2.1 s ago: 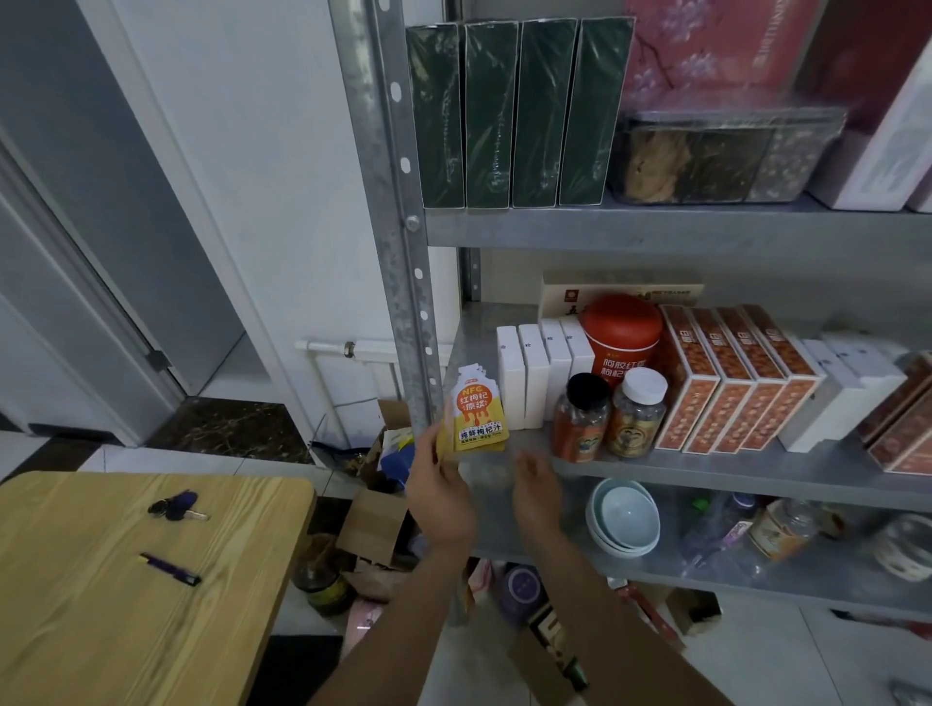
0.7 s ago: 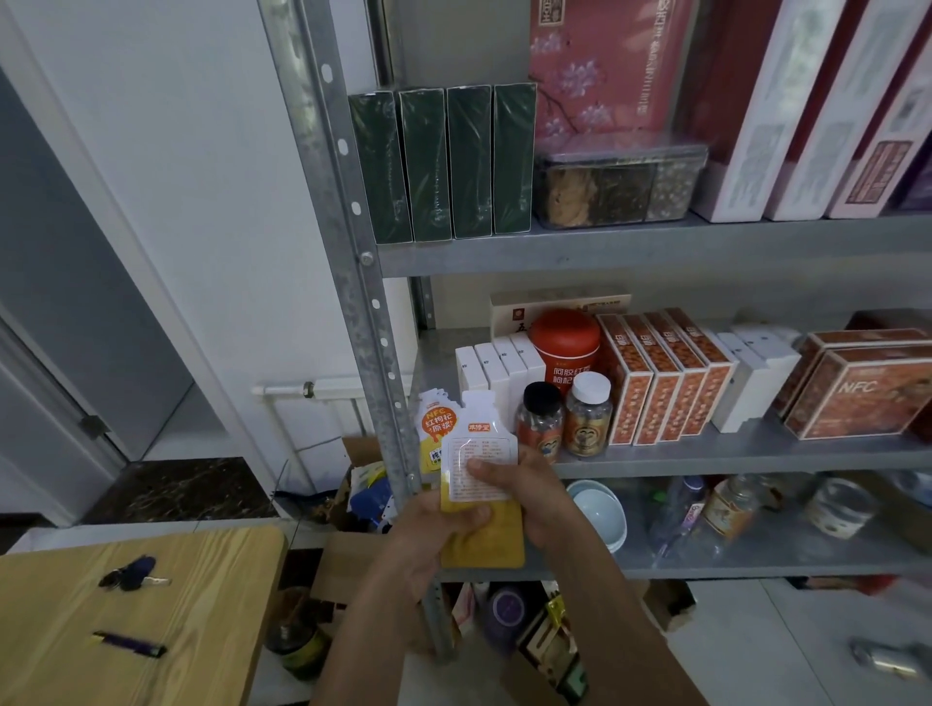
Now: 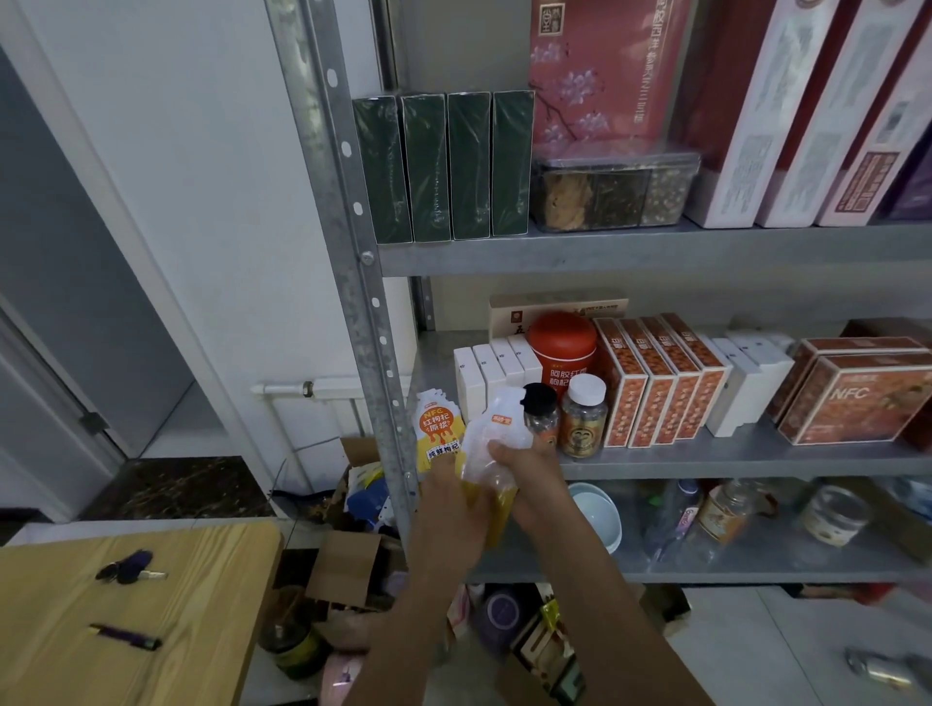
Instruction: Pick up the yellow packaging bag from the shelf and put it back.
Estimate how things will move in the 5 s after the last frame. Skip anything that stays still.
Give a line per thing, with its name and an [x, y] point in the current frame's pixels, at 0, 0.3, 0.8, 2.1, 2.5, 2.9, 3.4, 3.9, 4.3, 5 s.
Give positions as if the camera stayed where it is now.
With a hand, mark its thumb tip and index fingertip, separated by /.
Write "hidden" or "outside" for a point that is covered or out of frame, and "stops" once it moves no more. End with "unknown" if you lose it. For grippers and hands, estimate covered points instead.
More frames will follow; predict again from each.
yellow and white juice pouch: [494, 463] [501, 447] [487, 480] [405, 472] [410, 469] [416, 467] [415, 464] [416, 462] [419, 468] [416, 471]
small white box: [470, 381] [470, 381] [470, 381] [470, 381] [470, 381] [463, 383] [461, 369] [455, 359] [460, 355] [453, 342]
small white box: [492, 371] [492, 371] [492, 371] [492, 371] [492, 371] [486, 377] [480, 366] [480, 357] [480, 352] [473, 343]
left hand: [482, 482]/[464, 461] [519, 514]/[531, 476] [487, 518]/[493, 493] [409, 502]/[404, 500] [412, 493]/[409, 497] [421, 493]/[417, 487] [426, 489]/[414, 478] [429, 491]/[412, 476] [423, 496]/[416, 486] [426, 498]/[413, 490]
right hand: [485, 446]/[492, 430] [478, 431]/[492, 388] [477, 461]/[484, 446] [439, 440]/[497, 439] [466, 420]/[434, 358] [481, 394]/[452, 366] [478, 377]/[454, 345] [476, 372]/[430, 362] [475, 367]/[456, 358] [446, 379]/[434, 367]

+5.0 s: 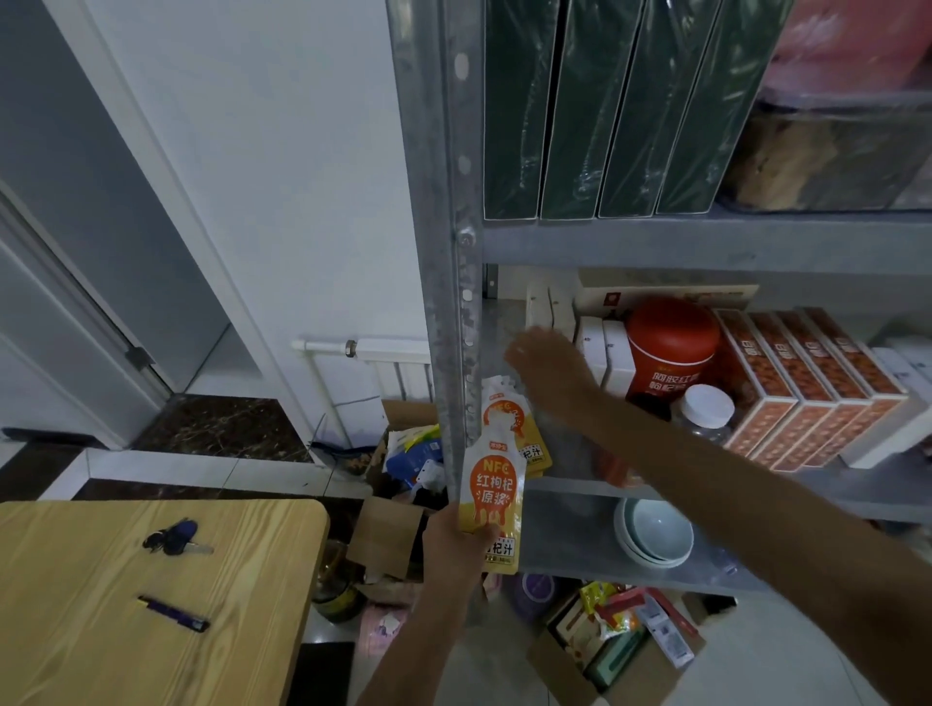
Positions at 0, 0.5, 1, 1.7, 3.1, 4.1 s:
yellow and white juice pouch: [492, 493] [483, 507] [493, 513] [511, 459] [508, 445] [508, 445]
yellow and white juice pouch: [514, 422] [508, 419] [535, 432] [560, 440] [585, 468] [567, 458]
left hand: [497, 517]/[484, 510] [491, 526]/[477, 521] [496, 535]/[485, 531] [519, 486]/[507, 478] [570, 431]/[572, 427] [566, 451]/[571, 450]
right hand: [522, 373]/[507, 357] [506, 444]/[544, 441] [523, 471]/[550, 450] [556, 464]/[591, 457] [577, 493]/[573, 503] [577, 527]/[580, 475]

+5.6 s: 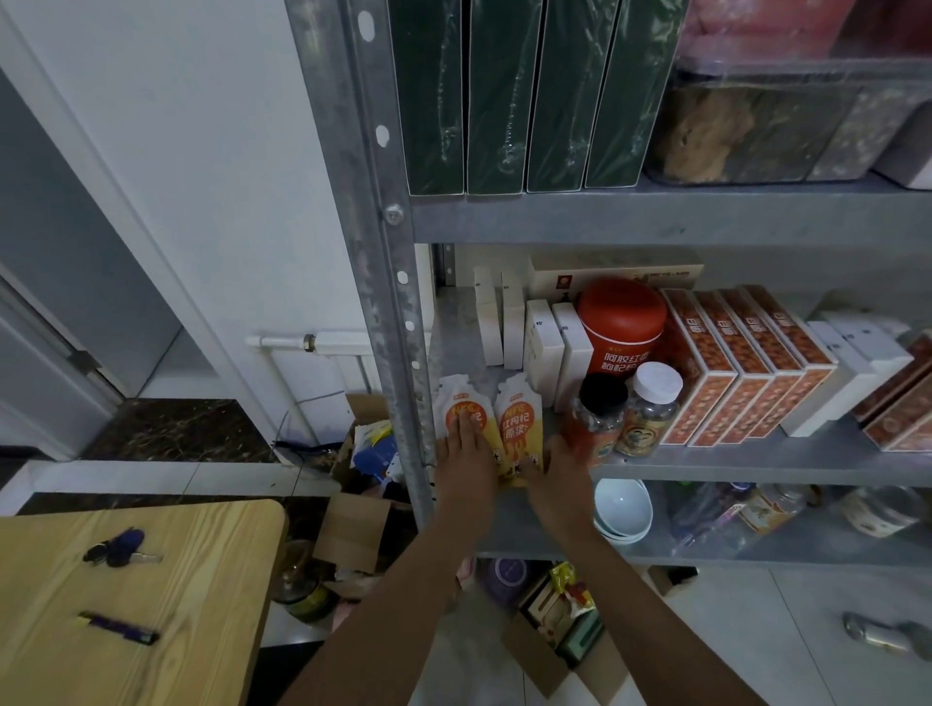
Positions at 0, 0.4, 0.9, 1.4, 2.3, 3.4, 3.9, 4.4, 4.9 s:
yellow and white juice pouch: [518, 426] [535, 423] [532, 454] [538, 458] [527, 480] [508, 449] [463, 419] stops
yellow and white juice pouch: hidden [516, 473] [516, 473] [516, 473] [516, 473] [516, 473] [516, 473] [525, 452] [561, 527]
left hand: [485, 457]/[466, 407] [493, 443]/[476, 400] [522, 412]/[529, 408] [531, 408]/[507, 400] [524, 456]/[530, 439] [515, 480]/[500, 453] [480, 448]/[461, 383] [483, 458]/[469, 415] [503, 427]/[487, 378]
right hand: [526, 450]/[542, 444] [559, 440]/[560, 437] [512, 505]/[509, 481] [521, 504]/[518, 501] [524, 527]/[525, 517] [528, 501]/[535, 504] [536, 478]/[542, 488] [526, 472]/[523, 473] [573, 541]/[570, 533]

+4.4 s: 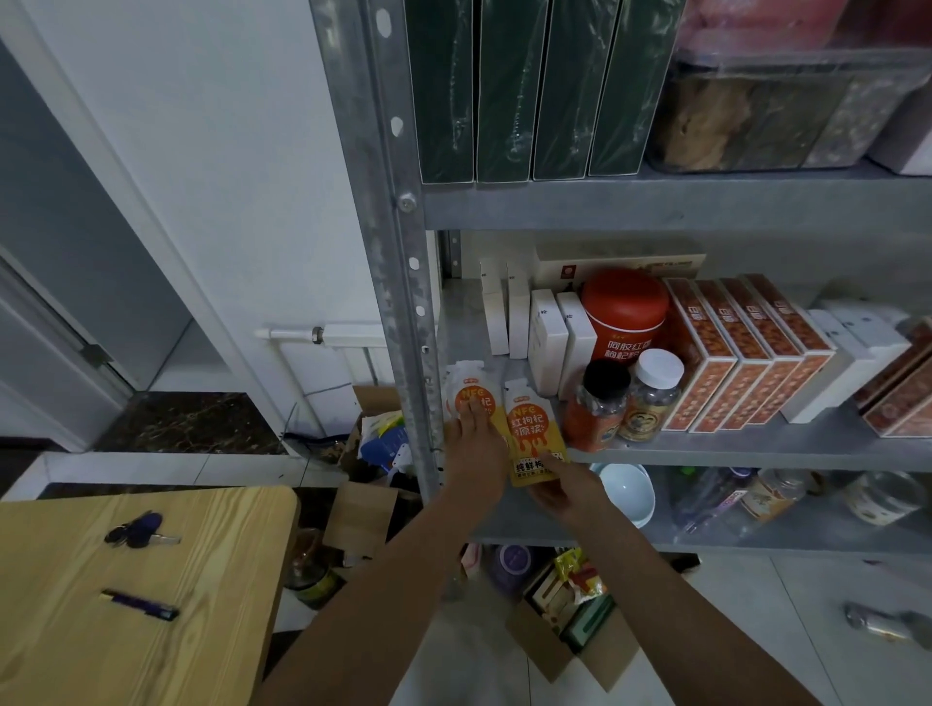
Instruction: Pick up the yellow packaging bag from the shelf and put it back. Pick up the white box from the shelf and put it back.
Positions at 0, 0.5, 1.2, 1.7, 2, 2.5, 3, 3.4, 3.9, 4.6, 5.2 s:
yellow and white juice pouch: [532, 432] [566, 503] [556, 498] [549, 464] [564, 489] [581, 484] [534, 441] [478, 401] [491, 397] stops
small white box: [548, 341] [548, 341] [548, 341] [548, 341] [548, 341] [548, 341] [548, 341] [548, 341] [546, 339] [548, 336] [563, 383]
left hand: [489, 443]/[476, 402] [509, 413]/[494, 366] [547, 414]/[551, 414] [557, 418]/[542, 409] [525, 418]/[539, 407] [549, 448]/[557, 450] [525, 445]/[503, 410] [494, 409]/[486, 360] [531, 438]/[496, 385] [555, 416]/[494, 353] [558, 447]/[525, 386]
right hand: [531, 456]/[529, 458] [577, 522]/[574, 514] [541, 516]/[534, 504] [563, 529]/[566, 481] [552, 519]/[561, 472] [574, 549]/[574, 487] [541, 477]/[546, 482] [561, 442]/[556, 433] [536, 335]/[562, 318] [573, 312]/[582, 293] [607, 359]/[599, 346]

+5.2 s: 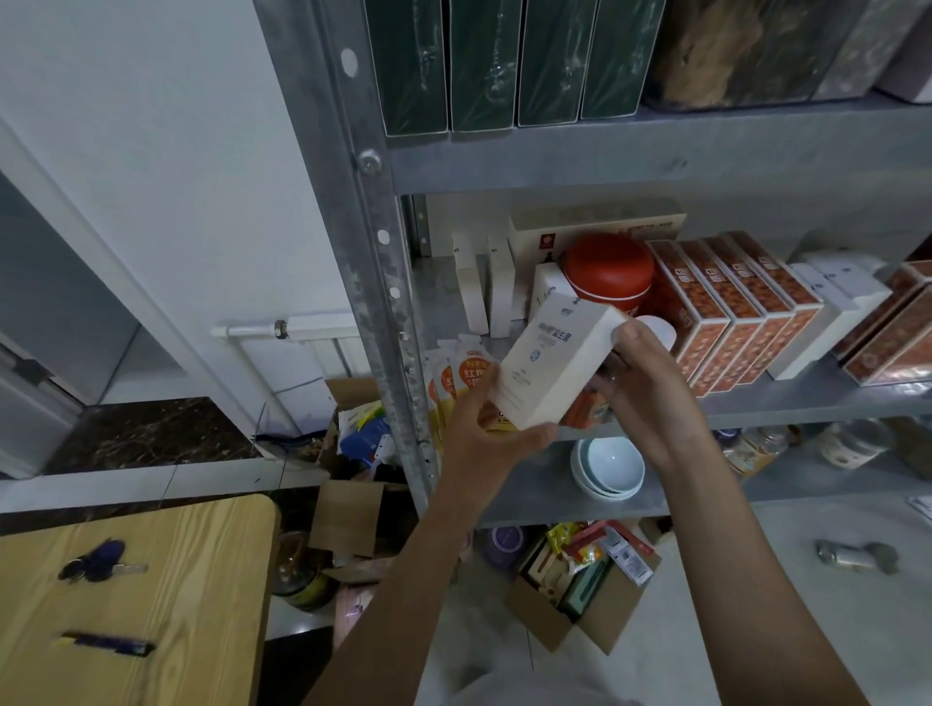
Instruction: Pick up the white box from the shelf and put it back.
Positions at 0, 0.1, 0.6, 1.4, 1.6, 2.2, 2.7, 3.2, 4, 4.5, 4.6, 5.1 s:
small white box: [555, 360] [578, 365] [558, 359] [575, 365] [580, 357] [575, 337] [582, 335] [563, 356] [531, 337] [525, 336] stops
left hand: [556, 428]/[515, 367] [574, 434]/[545, 384] [510, 391]/[518, 385] [503, 392]/[527, 395] [507, 387]/[532, 389] [602, 415]/[489, 325] [527, 385]/[538, 372] [519, 396]/[531, 402] [552, 374]/[491, 281] [543, 370]/[507, 281] [538, 374]/[511, 290] [533, 372]/[508, 283]
right hand: [602, 331]/[591, 317] [602, 334]/[585, 309] [587, 345]/[606, 313] [614, 344]/[612, 309] [623, 332]/[620, 298] [628, 313]/[625, 294] [613, 348]/[600, 274] [598, 353]/[593, 302] [541, 359]/[549, 289] [573, 297]/[589, 310] [558, 300]/[587, 312] [564, 279]/[588, 297]

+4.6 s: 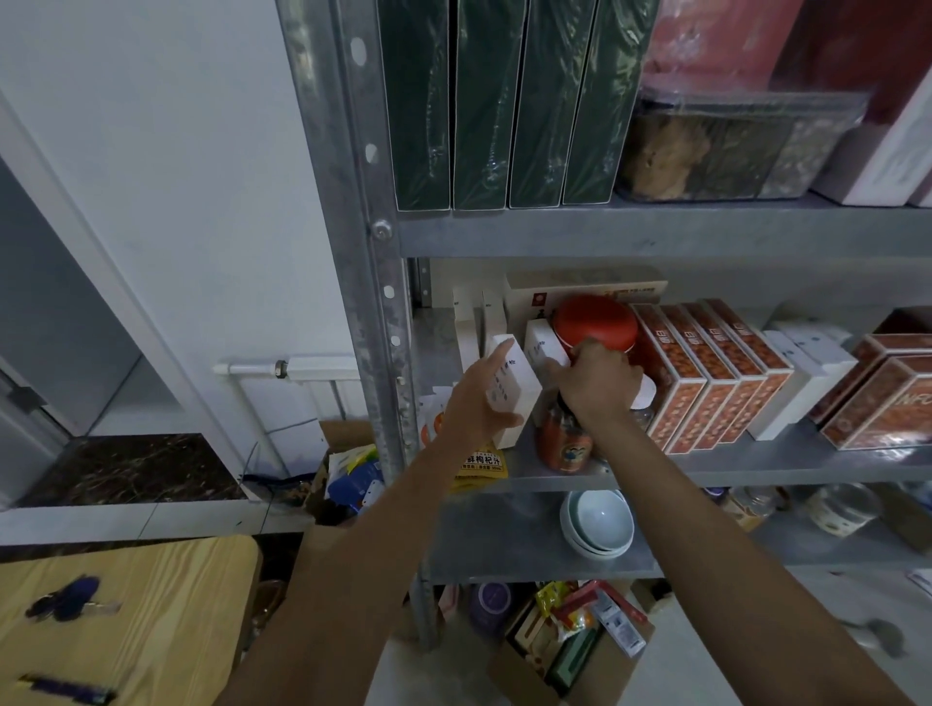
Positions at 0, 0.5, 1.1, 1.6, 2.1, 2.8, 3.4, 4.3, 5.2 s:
small white box: [546, 357] [543, 345] [612, 331] [564, 389] [561, 422] [537, 430] [565, 421] [607, 447] [602, 336]
left hand: [527, 423]/[504, 343] [523, 422]/[501, 336] [525, 418]/[489, 333] [492, 391]/[512, 404] [519, 447]/[538, 452] [539, 461]/[532, 437] [511, 452]/[524, 451] [599, 506]/[550, 423] [483, 437]/[463, 402]
right hand: [548, 354]/[575, 366] [553, 334]/[576, 353] [688, 310]/[670, 321] [630, 343]/[615, 360] [630, 338]/[568, 345] [604, 395]/[578, 372] [615, 410]/[616, 395] [670, 399]/[617, 363] [647, 334]/[658, 329]

